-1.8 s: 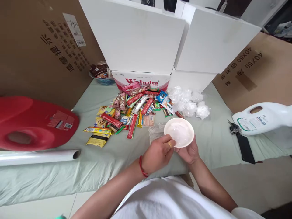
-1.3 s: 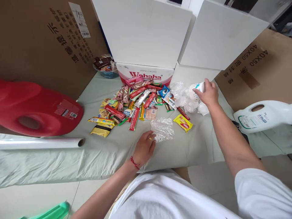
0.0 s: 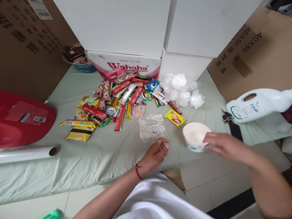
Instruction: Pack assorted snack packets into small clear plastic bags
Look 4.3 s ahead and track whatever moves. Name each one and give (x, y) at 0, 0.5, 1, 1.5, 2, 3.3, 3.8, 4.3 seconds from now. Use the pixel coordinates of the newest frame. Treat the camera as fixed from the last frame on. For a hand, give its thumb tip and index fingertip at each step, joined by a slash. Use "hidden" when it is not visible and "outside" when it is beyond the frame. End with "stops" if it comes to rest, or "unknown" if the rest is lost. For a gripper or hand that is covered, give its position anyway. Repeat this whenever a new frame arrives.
white paper bowl with blue print: (196, 137) (209, 73) hidden hidden hidden hidden hidden hidden
clear plastic wrap sheet: (151, 128) (151, 128) (151, 128) (151, 128) (167, 119) (164, 145) (167, 150) (156, 138)
clear plastic tub: (81, 61) (81, 61) (81, 61) (80, 61) (78, 87) (145, 121) (163, 125) hidden
bunch of blue snack packets: hidden hidden hidden hidden (88, 92) (160, 113) stops
left hand: (170, 145)/(169, 144) (136, 156)/(135, 159) (86, 108)/(88, 109) (93, 74)/(85, 66) (79, 88)/(78, 87) (147, 128)/(149, 127) (154, 132)/(153, 137) (161, 156)/(162, 150)
right hand: (205, 146)/(202, 148) (211, 84)/(211, 86) (180, 151)/(178, 141) (182, 151)/(183, 140) (176, 115)/(175, 113) (158, 141)/(157, 129) (176, 138)/(173, 131) unknown

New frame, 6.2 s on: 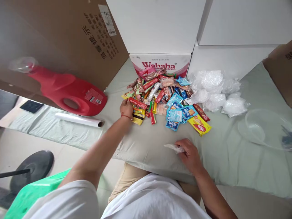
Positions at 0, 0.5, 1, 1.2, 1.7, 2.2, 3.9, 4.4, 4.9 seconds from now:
clear plastic wrap sheet: (174, 148) (175, 149) (176, 146) (177, 145) (183, 141) (155, 144) (161, 145) (162, 152) (161, 150)
right hand: (182, 151)/(175, 147) (183, 152)/(176, 147) (183, 151)/(177, 146) (184, 151)/(178, 145) (178, 147)/(179, 141) (166, 148)/(163, 142) (173, 130)/(175, 133) (193, 141)/(195, 143) (190, 148)/(192, 143)

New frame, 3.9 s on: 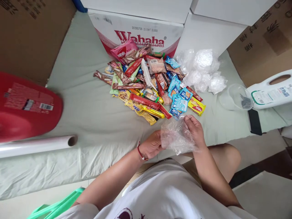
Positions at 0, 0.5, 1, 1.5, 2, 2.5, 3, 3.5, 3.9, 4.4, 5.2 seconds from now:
clear plastic wrap sheet: (177, 136) (179, 141) (179, 139) (183, 131) (174, 145) (167, 135) (170, 136) (183, 141) (186, 137) (181, 141) (172, 142)
yellow snack bars: (153, 112) (153, 112) (153, 112) (153, 112) (153, 112) (153, 112) (153, 112) (153, 112) (153, 112) (153, 112) (141, 98)
left hand: (173, 140)/(173, 137) (158, 135)/(154, 135) (159, 127)/(152, 129) (159, 131)/(155, 125) (147, 137)/(143, 139) (141, 130)/(136, 124) (167, 145)/(168, 134) (162, 155)/(161, 138) (171, 144)/(174, 139) (169, 133)/(171, 128) (169, 133)/(172, 126)
right hand: (185, 117)/(183, 120) (202, 121)/(200, 123) (204, 128)/(204, 124) (168, 136)/(167, 139) (198, 130)/(200, 133) (194, 119)/(195, 121) (181, 138)/(180, 127) (202, 135)/(200, 130) (172, 150)/(166, 143) (154, 117)/(154, 111) (144, 106)/(146, 100)

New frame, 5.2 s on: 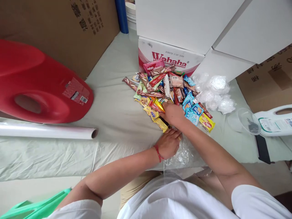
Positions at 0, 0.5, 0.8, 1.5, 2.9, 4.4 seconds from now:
clear plastic wrap sheet: (181, 153) (188, 151) (189, 151) (185, 152) (182, 154) (186, 158)
yellow snack bars: (159, 106) (199, 101) (189, 98) (163, 93) (180, 138) (183, 143)
left hand: (180, 143)/(182, 137) (180, 147)/(184, 140) (181, 147)/(183, 140) (179, 147)/(183, 140) (167, 135)/(178, 132) (174, 145)/(178, 130)
right hand: (160, 113)/(163, 108) (192, 103)/(195, 107) (184, 103)/(189, 107) (171, 100)/(172, 97) (185, 145)/(180, 132) (190, 146)/(182, 136)

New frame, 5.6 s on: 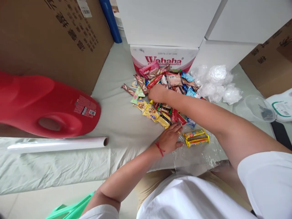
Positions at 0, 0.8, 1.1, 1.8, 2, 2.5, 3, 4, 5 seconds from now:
clear plastic wrap sheet: (196, 152) (194, 151) (199, 141) (193, 140) (191, 138) (188, 139) (189, 134) (189, 136) (190, 137)
left hand: (184, 145)/(184, 129) (180, 142)/(184, 128) (180, 139)/(183, 128) (188, 155)/(189, 144) (179, 146)/(179, 150) (184, 167)/(193, 169) (188, 141)/(186, 133) (175, 139)/(178, 134) (171, 144)/(170, 139)
right hand: (153, 96)/(152, 98) (198, 141)/(192, 135) (214, 163)/(208, 138) (204, 129)/(198, 125) (201, 127)/(195, 123) (195, 127)/(190, 126) (197, 126)/(194, 124) (198, 144)/(187, 140) (195, 142)/(185, 139)

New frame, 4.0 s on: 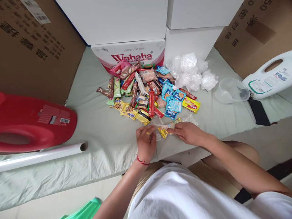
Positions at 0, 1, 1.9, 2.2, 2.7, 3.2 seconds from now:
clear plastic wrap sheet: (168, 127) (169, 128) (168, 129) (168, 128) (179, 125) (177, 126)
yellow snack bars: (168, 129) (169, 130) (168, 131) (168, 131) (179, 126) (179, 126)
left hand: (154, 132)/(156, 128) (147, 138)/(146, 134) (151, 134)/(147, 134) (154, 136)/(149, 137) (169, 132)/(169, 127) (169, 135)/(174, 128)
right hand: (176, 134)/(167, 132) (175, 132)/(165, 132) (175, 132)/(165, 133) (175, 133)/(164, 132) (193, 118)/(188, 114) (184, 118)/(183, 119)

